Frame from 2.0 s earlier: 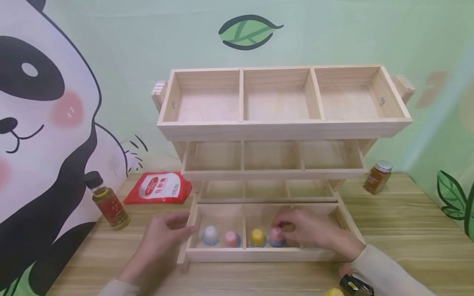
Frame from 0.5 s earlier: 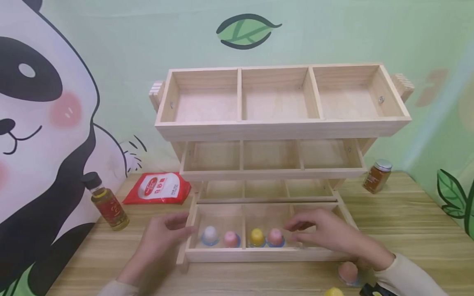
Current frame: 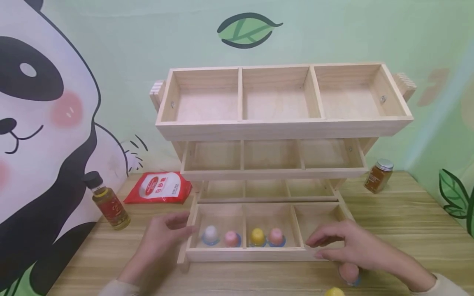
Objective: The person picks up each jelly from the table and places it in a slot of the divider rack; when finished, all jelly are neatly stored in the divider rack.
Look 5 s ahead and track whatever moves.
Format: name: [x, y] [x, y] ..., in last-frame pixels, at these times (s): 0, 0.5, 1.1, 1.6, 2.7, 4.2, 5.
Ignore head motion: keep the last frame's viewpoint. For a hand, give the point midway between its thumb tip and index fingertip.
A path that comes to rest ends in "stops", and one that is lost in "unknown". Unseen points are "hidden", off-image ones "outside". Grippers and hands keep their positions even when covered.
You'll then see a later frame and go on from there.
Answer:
yellow jelly cup: [335, 293] [335, 293] [335, 293] [332, 292] [322, 244] [311, 236] [311, 237]
right hand: [303, 242] [317, 265] [322, 285] [321, 283] [313, 234] [298, 225] [311, 224]

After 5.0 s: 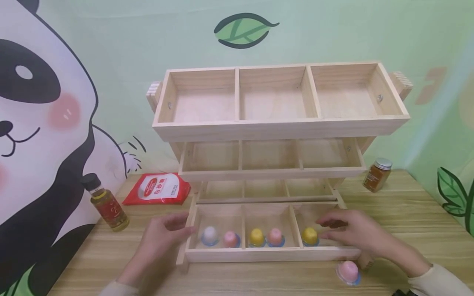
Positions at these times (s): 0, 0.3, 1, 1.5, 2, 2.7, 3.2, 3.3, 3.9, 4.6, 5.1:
pink jelly cup: [349, 272] [349, 272] [349, 272] [349, 272] [347, 280] [347, 281] [342, 261] [341, 256] [336, 235] [332, 234] [331, 234]
right hand: [310, 224] [321, 230] [333, 243] [335, 256] [332, 265] [333, 270] [331, 249] [330, 243] [325, 224] [321, 222] [318, 224]

